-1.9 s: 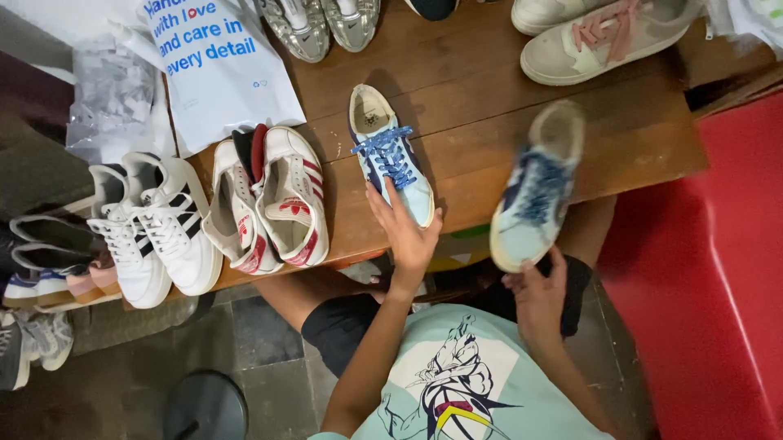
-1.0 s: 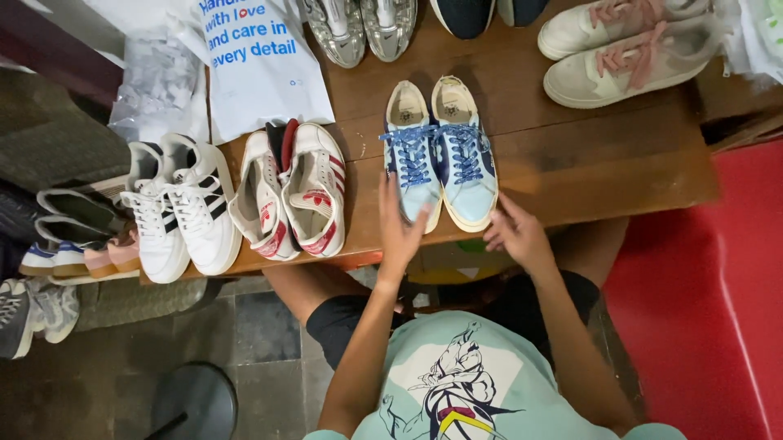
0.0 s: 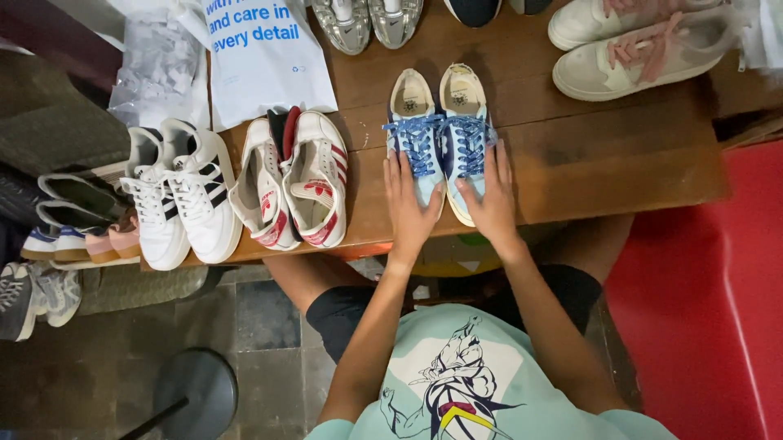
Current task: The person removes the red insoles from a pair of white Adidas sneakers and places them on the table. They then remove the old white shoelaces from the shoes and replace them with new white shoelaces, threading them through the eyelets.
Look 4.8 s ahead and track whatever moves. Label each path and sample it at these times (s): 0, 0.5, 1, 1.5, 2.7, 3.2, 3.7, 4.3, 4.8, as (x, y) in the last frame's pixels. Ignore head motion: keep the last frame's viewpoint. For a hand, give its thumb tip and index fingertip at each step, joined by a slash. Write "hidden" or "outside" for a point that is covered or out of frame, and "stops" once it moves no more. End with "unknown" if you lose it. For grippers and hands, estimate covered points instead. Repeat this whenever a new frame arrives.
light blue sneaker with blue laces: (415, 142) (416, 139) (414, 146) (414, 146) (414, 146) (384, 158) (307, 179) (266, 183) (272, 178)
light blue sneaker with blue laces: (467, 143) (467, 140) (467, 143) (467, 143) (467, 146) (434, 155) (352, 175) (313, 181) (317, 175)
white Adidas sneaker with red stripes: (259, 185) (259, 185) (259, 185) (258, 172) (237, 172) (91, 197) (27, 217) (57, 207) (354, 131)
white Adidas sneaker with red stripes: (316, 180) (316, 180) (316, 180) (317, 177) (296, 174) (184, 183) (131, 185) (168, 189) (427, 155)
pair of red and black insoles: (286, 137) (286, 137) (286, 137) (286, 135) (243, 134) (96, 134) (19, 137) (59, 131) (397, 97)
left hand: (442, 188)/(403, 152) (438, 182)/(404, 150) (382, 184)/(372, 155) (306, 195)/(275, 194) (270, 184)/(259, 198) (130, 208)/(131, 193) (68, 219)/(67, 247) (106, 213)/(106, 207) (406, 161)/(384, 173)
right hand: (458, 181)/(491, 140) (463, 173)/(493, 136) (465, 174)/(490, 138) (464, 174)/(491, 137) (462, 146)/(490, 101) (424, 150)/(445, 108) (341, 169)/(363, 125) (304, 177)/(324, 132) (461, 194)/(466, 170)

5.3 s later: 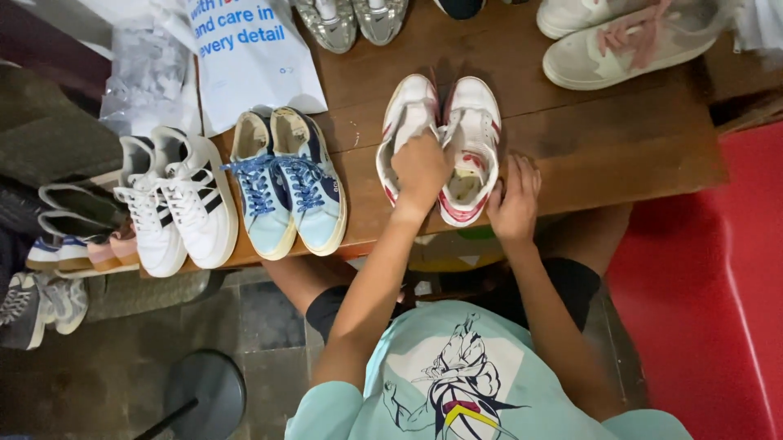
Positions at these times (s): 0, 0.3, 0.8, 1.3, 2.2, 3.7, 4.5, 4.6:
light blue sneaker with blue laces: (308, 181) (308, 181) (302, 175) (301, 173) (300, 173) (297, 177) stops
white Adidas sneaker with red stripes: (407, 137) (408, 146) (408, 146) (408, 146) (417, 96) (458, 134) stops
white Adidas sneaker with red stripes: (470, 150) (468, 151) (468, 151) (457, 153) (438, 166) (403, 124) stops
pair of red and black insoles: (444, 116) (434, 109) (434, 109) (434, 109) (500, 156) (420, 169) stops
left hand: (453, 149)/(432, 147) (385, 148)/(369, 134) (341, 205)/(277, 186) (341, 202)/(277, 186) (340, 201)/(278, 185) (282, 206)/(228, 202) (276, 210)/(227, 205) (276, 211)/(228, 201)
right hand: (498, 184)/(508, 157) (501, 186)/(510, 156) (497, 186)/(504, 157) (451, 160)/(427, 152) (441, 134)/(437, 109) (314, 262)/(315, 184) (320, 266)/(315, 195) (321, 268)/(307, 203)

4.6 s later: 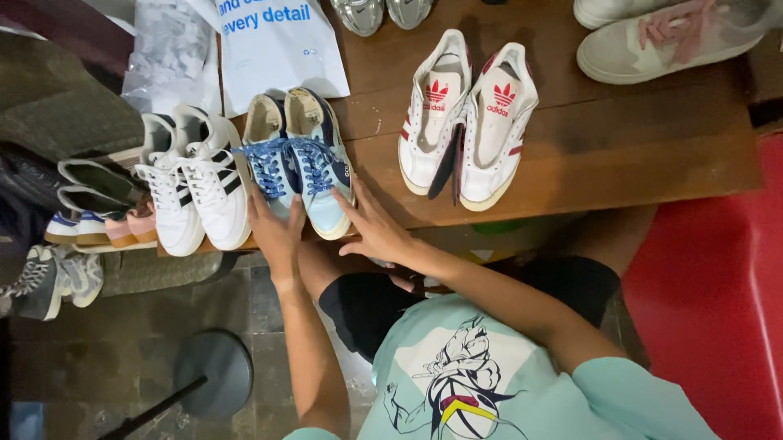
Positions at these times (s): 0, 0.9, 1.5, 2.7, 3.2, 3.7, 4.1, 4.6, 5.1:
white Adidas sneaker with red stripes: (498, 126) (498, 126) (498, 126) (498, 126) (498, 126) (478, 103) (480, 78) (483, 69) (485, 71)
white Adidas sneaker with red stripes: (434, 112) (434, 112) (435, 110) (436, 112) (438, 109) (422, 107) (418, 106) (420, 96) (421, 96)
pair of red and black insoles: (449, 161) (449, 161) (444, 158) (570, 123) (553, 134) (556, 140) stops
white shoelaces: hidden hidden hidden (573, 121) (555, 134) stops
left hand: (299, 196)/(251, 184) (298, 192)/(263, 184) (409, 162)/(399, 139) (420, 164)/(410, 138) (459, 185)/(412, 131) (439, 175)/(397, 132) (430, 172)/(393, 128) (428, 164)/(391, 119) (425, 160)/(391, 121)
right hand: (342, 255)/(332, 189) (346, 244)/(340, 194) (435, 156)/(442, 136) (591, 162)/(586, 150) (534, 172)/(560, 150) (445, 186)/(493, 133) (444, 156)/(495, 107) (443, 149)/(496, 102) (441, 149)/(491, 102)

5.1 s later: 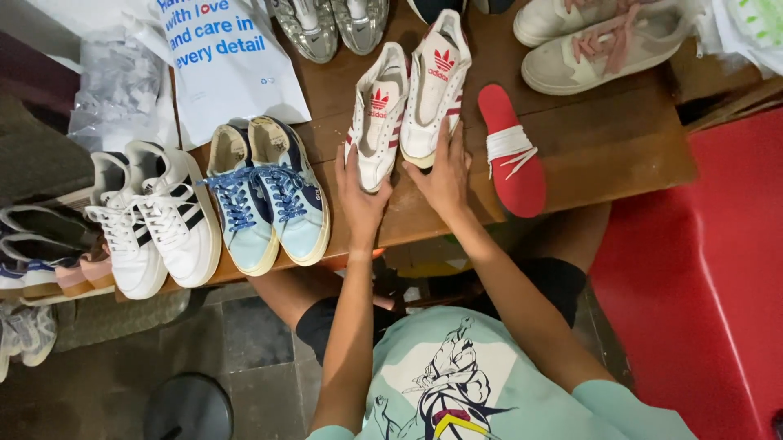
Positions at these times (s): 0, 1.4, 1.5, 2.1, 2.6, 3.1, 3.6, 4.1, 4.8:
pair of red and black insoles: (511, 150) (506, 152) (496, 159) (430, 221) (419, 232) (415, 233) (391, 204) (380, 207) (385, 208)
white shoelaces: (509, 147) (506, 147) (496, 154) (430, 212) (410, 222) (402, 223) (371, 207) (357, 211) (407, 200)
left hand: (389, 178)/(352, 142) (380, 184)/(365, 170) (399, 196)/(380, 176) (416, 212)/(407, 194) (382, 205)/(389, 197) (375, 203)/(381, 199) (336, 215)/(329, 195) (331, 228)/(318, 206) (373, 217)/(363, 207)
right hand: (404, 166)/(446, 117) (508, 168)/(531, 151) (503, 182)/(524, 157) (470, 200)/(442, 186) (467, 194)/(453, 192) (422, 220)/(412, 213) (423, 215)/(418, 213) (426, 237)/(415, 196) (456, 190)/(435, 202)

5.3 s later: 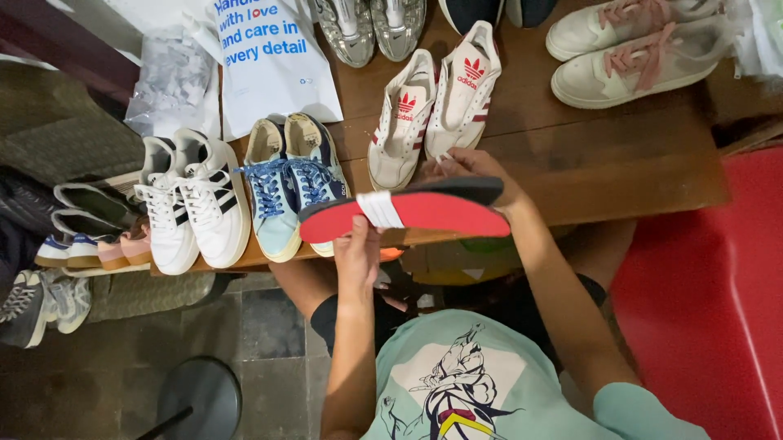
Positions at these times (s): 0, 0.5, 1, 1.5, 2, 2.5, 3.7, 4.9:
pair of red and black insoles: (401, 211) (390, 180) (415, 165) (394, 191) (381, 169) (399, 164) (358, 172) (376, 190)
white shoelaces: (380, 210) (367, 187) (399, 173) (394, 186) (358, 175) (397, 170) (419, 193) (460, 198)
left hand: (358, 216)/(362, 205) (341, 195)/(342, 180) (375, 178)/(372, 170) (373, 207)/(366, 199) (337, 183)/(339, 171) (373, 179)/(360, 169) (320, 194)/(316, 182) (335, 200)/(330, 189)
right hand: (433, 162)/(427, 176) (467, 164)/(464, 170) (417, 207)/(416, 204) (474, 157)/(463, 150) (470, 162)/(474, 152) (412, 206)/(407, 198) (453, 166)/(447, 160) (458, 158)/(453, 165)

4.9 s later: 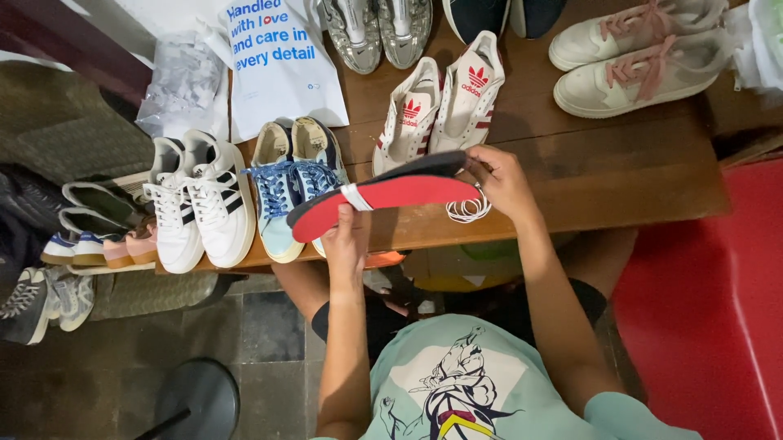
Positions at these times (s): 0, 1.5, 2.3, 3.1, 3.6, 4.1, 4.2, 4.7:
pair of red and black insoles: (382, 193) (395, 184) (398, 214) (401, 186) (408, 168) (393, 171) (387, 173) (410, 210)
white shoelaces: (465, 203) (429, 198) (472, 200) (466, 208) (458, 198) (440, 202) (444, 199) (480, 187)
left hand: (342, 202)/(336, 191) (374, 202)/(371, 198) (372, 218)/(364, 203) (358, 199)/(368, 215) (373, 182)/(380, 190) (366, 182)/(375, 194) (365, 186)/(363, 191) (392, 228)/(386, 223)
right hand: (463, 164)/(458, 170) (416, 206)/(407, 204) (467, 176)/(465, 183) (458, 163)/(458, 159) (404, 218)/(400, 186) (414, 213)/(407, 181) (429, 196)/(424, 202) (505, 147)/(496, 168)

